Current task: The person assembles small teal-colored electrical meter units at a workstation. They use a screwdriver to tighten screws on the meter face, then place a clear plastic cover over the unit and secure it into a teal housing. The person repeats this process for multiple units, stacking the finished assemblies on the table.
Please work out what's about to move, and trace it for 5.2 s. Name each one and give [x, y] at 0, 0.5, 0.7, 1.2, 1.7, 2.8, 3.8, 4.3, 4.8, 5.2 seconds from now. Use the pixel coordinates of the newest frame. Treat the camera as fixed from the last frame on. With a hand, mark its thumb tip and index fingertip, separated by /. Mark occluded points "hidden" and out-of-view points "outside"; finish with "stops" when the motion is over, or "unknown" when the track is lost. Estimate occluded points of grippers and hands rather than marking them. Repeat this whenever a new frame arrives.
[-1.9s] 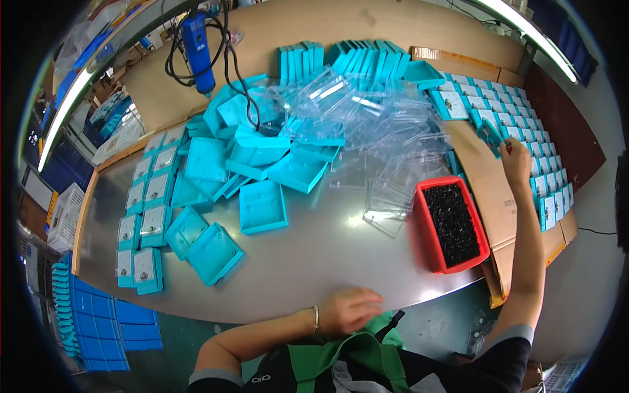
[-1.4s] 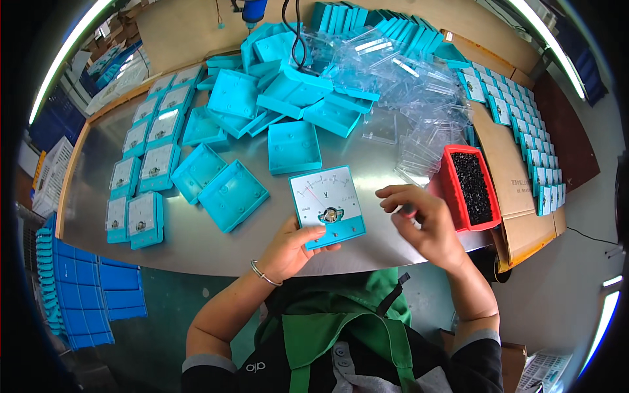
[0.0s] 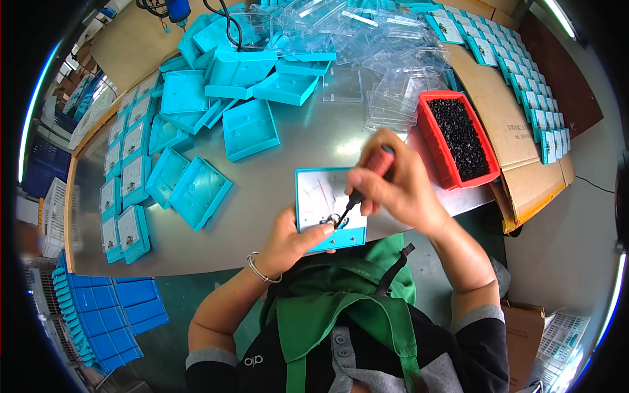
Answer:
teal voltmeter with white dial: [329, 208] [275, 168] [273, 173] [308, 164] [291, 157] [304, 155] [291, 152] [293, 152] [298, 155] [302, 154]
red-handled screwdriver: [366, 183] [420, 179] [399, 194] [440, 159] hidden [357, 203] [371, 165] [356, 182] [356, 187] [356, 194]
clear plastic cover: [385, 122] [379, 133] [328, 173] [332, 184] stops
left hand: [331, 226]/[333, 210] [278, 183]/[280, 169] [272, 185]/[276, 171] [311, 179]/[311, 163] [295, 170]/[292, 153] [312, 164]/[311, 154] [304, 160]/[299, 148] [306, 161]/[302, 150] [311, 165]/[308, 156] [315, 167]/[313, 160]
right hand: [351, 177]/[365, 167] [384, 165]/[381, 147] [357, 213]/[345, 196] [439, 152]/[439, 147] [467, 152]/[468, 147] [342, 211]/[344, 202] [346, 151]/[344, 139] [342, 172]/[333, 172] [346, 172]/[337, 172] [341, 196]/[329, 197]

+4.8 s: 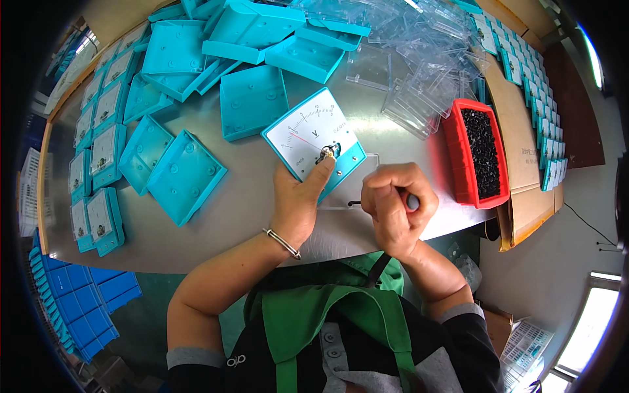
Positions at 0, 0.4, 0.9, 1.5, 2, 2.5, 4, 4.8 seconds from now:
teal voltmeter with white dial: [313, 142] [318, 141] [313, 134] [293, 177] [318, 189] [334, 199] [314, 210] [148, 260]
red-handled screwdriver: [391, 202] [391, 212] [385, 196] [423, 175] [371, 187] [392, 210] [380, 222] [289, 209]
clear plastic cover: [351, 183] [351, 183] [351, 183] [384, 146] [318, 176] [337, 190] [312, 203] hidden
teal plastic housing: [186, 177] [186, 177] [186, 177] [186, 177] [186, 177] [186, 177] [186, 177] [236, 187]
left hand: [330, 158]/[324, 145] [334, 161]/[329, 151] [331, 159]/[322, 141] [292, 201]/[291, 173] [266, 177]/[310, 173] [322, 226]/[322, 193] [304, 240]/[304, 202] [132, 282]/[124, 208]
right hand: [381, 181]/[372, 181] [370, 209]/[361, 211] [368, 172]/[361, 169] [388, 197]/[398, 144] [345, 216]/[335, 167] [361, 221]/[363, 183] [351, 235]/[346, 224] [271, 207]/[270, 198]

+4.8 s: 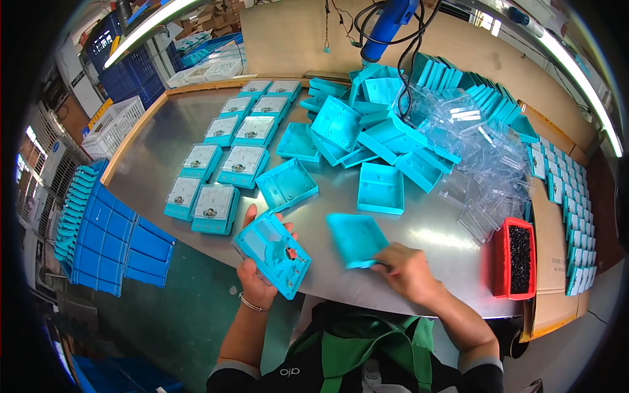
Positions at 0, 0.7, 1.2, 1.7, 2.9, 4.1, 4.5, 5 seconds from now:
teal voltmeter with white dial: [272, 253] [373, 262] [394, 259] [402, 274] [356, 249] hidden hidden hidden
red-handled screwdriver: [384, 267] [435, 250] [430, 268] [423, 288] [387, 214] hidden hidden hidden
clear plastic cover: hidden hidden [381, 255] [384, 275] [366, 242] hidden hidden hidden
teal plastic housing: [358, 239] [419, 239] [413, 257] [411, 270] [347, 247] hidden hidden hidden
batch of assembled teal meters: [236, 138] [236, 138] [236, 138] [236, 138] [236, 138] [214, 146] [213, 141] [210, 148]
left hand: [255, 258]/[266, 209] [366, 262]/[370, 219] [397, 265]/[388, 218] [401, 307]/[397, 236] [344, 280]/[365, 267] [205, 189]/[209, 171] [204, 191]/[205, 169] [199, 191]/[201, 169]
right hand: [372, 262]/[374, 256] [421, 265]/[426, 226] [418, 274]/[410, 241] [396, 314]/[411, 252] [364, 220]/[371, 208] [237, 106]/[254, 96] [242, 98]/[259, 84] [230, 101]/[240, 91]

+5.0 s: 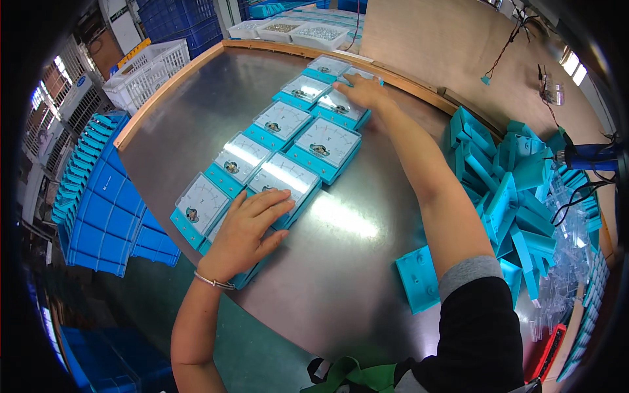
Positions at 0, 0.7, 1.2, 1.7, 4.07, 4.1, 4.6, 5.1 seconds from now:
teal voltmeter with white dial: hidden [461, 357] [473, 341] [336, 255] [387, 194] stops
clear plastic cover: hidden hidden [477, 334] [353, 260] [387, 184] stops
teal plastic housing: hidden [454, 357] [459, 334] [348, 263] [396, 208] stops
teal voltmeter with white dial: hidden hidden hidden hidden hidden hidden [596, 270] [520, 355]
left hand: [282, 235]/[292, 202] [289, 225]/[295, 183] [445, 371]/[474, 360] [298, 274]/[326, 253] [451, 370]/[456, 366] [450, 369]/[456, 366] [450, 370]/[457, 368] [505, 355]/[509, 353]
right hand: [333, 85]/[344, 75] [352, 167]/[343, 152] [503, 313]/[505, 296] [517, 352]/[521, 339] [582, 288]/[583, 282] [582, 283]/[583, 279] [592, 270]/[597, 268] [518, 379]/[527, 371]

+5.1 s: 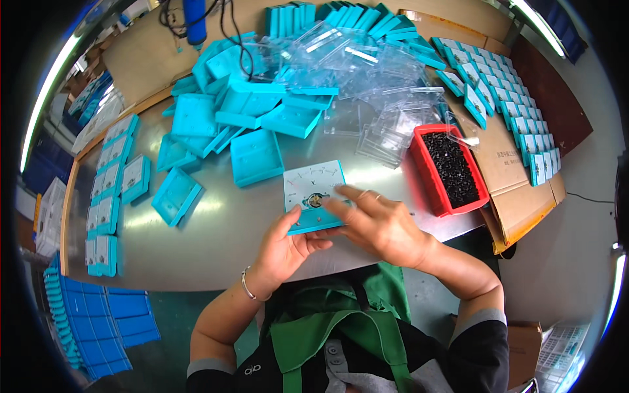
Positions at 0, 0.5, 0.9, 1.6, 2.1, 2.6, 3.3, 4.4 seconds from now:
red-handled screwdriver: hidden [334, 224] [342, 228] [365, 214] [378, 207] [401, 231] hidden [336, 217]
teal voltmeter with white dial: [316, 196] [298, 237] [303, 236] [302, 237] [273, 239] [298, 211] [271, 193] [285, 187]
clear plastic cover: [343, 118] [343, 118] [343, 118] [342, 119] [347, 184] [344, 213] [320, 210] [320, 210]
left hand: [291, 209]/[319, 204] [295, 249]/[301, 233] [301, 246]/[307, 233] [303, 256]/[302, 238] [279, 257]/[279, 238] [297, 223]/[297, 209] [268, 204]/[273, 192] [288, 190]/[289, 181]
right hand: [354, 223]/[347, 205] [335, 216]/[341, 199] [327, 231]/[345, 209] [344, 146]/[340, 138] [348, 205]/[350, 204] [354, 229]/[350, 212] [444, 184]/[442, 177] [329, 229]/[331, 223]

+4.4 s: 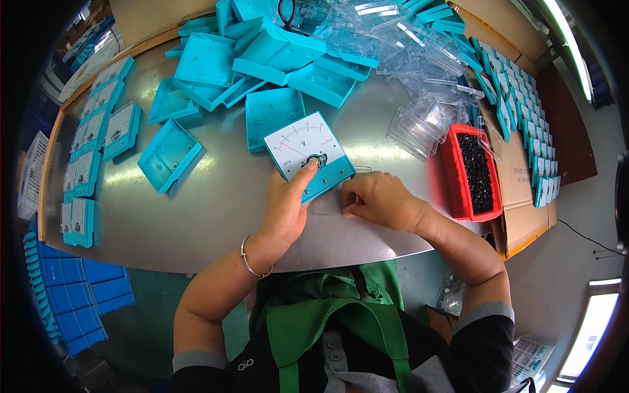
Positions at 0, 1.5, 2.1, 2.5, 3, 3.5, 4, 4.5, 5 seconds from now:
red-handled screwdriver: [358, 199] [399, 181] [388, 199] [382, 205] [385, 218] [383, 223] hidden hidden hidden
teal voltmeter with white dial: [309, 157] [303, 160] [329, 198] [328, 204] [337, 212] [334, 212] [351, 225] [358, 230] [351, 227]
clear plastic cover: [344, 191] [344, 191] [337, 182] [332, 189] [340, 199] [336, 203] [353, 216] [360, 220] [352, 218]
left hand: [314, 162]/[313, 151] [306, 173]/[304, 157] [279, 181]/[321, 182] [281, 185]/[324, 189] [309, 204]/[334, 199] [327, 232]/[332, 202] [342, 243]/[351, 215] [348, 246]/[357, 221] [339, 244]/[348, 218]
right hand: [349, 211]/[352, 205] [373, 187]/[375, 161] [367, 225]/[358, 181] [362, 229]/[349, 190] [366, 238]/[353, 202] [366, 221]/[353, 220] [349, 243]/[345, 236] [350, 262]/[350, 247] [343, 261]/[344, 243]

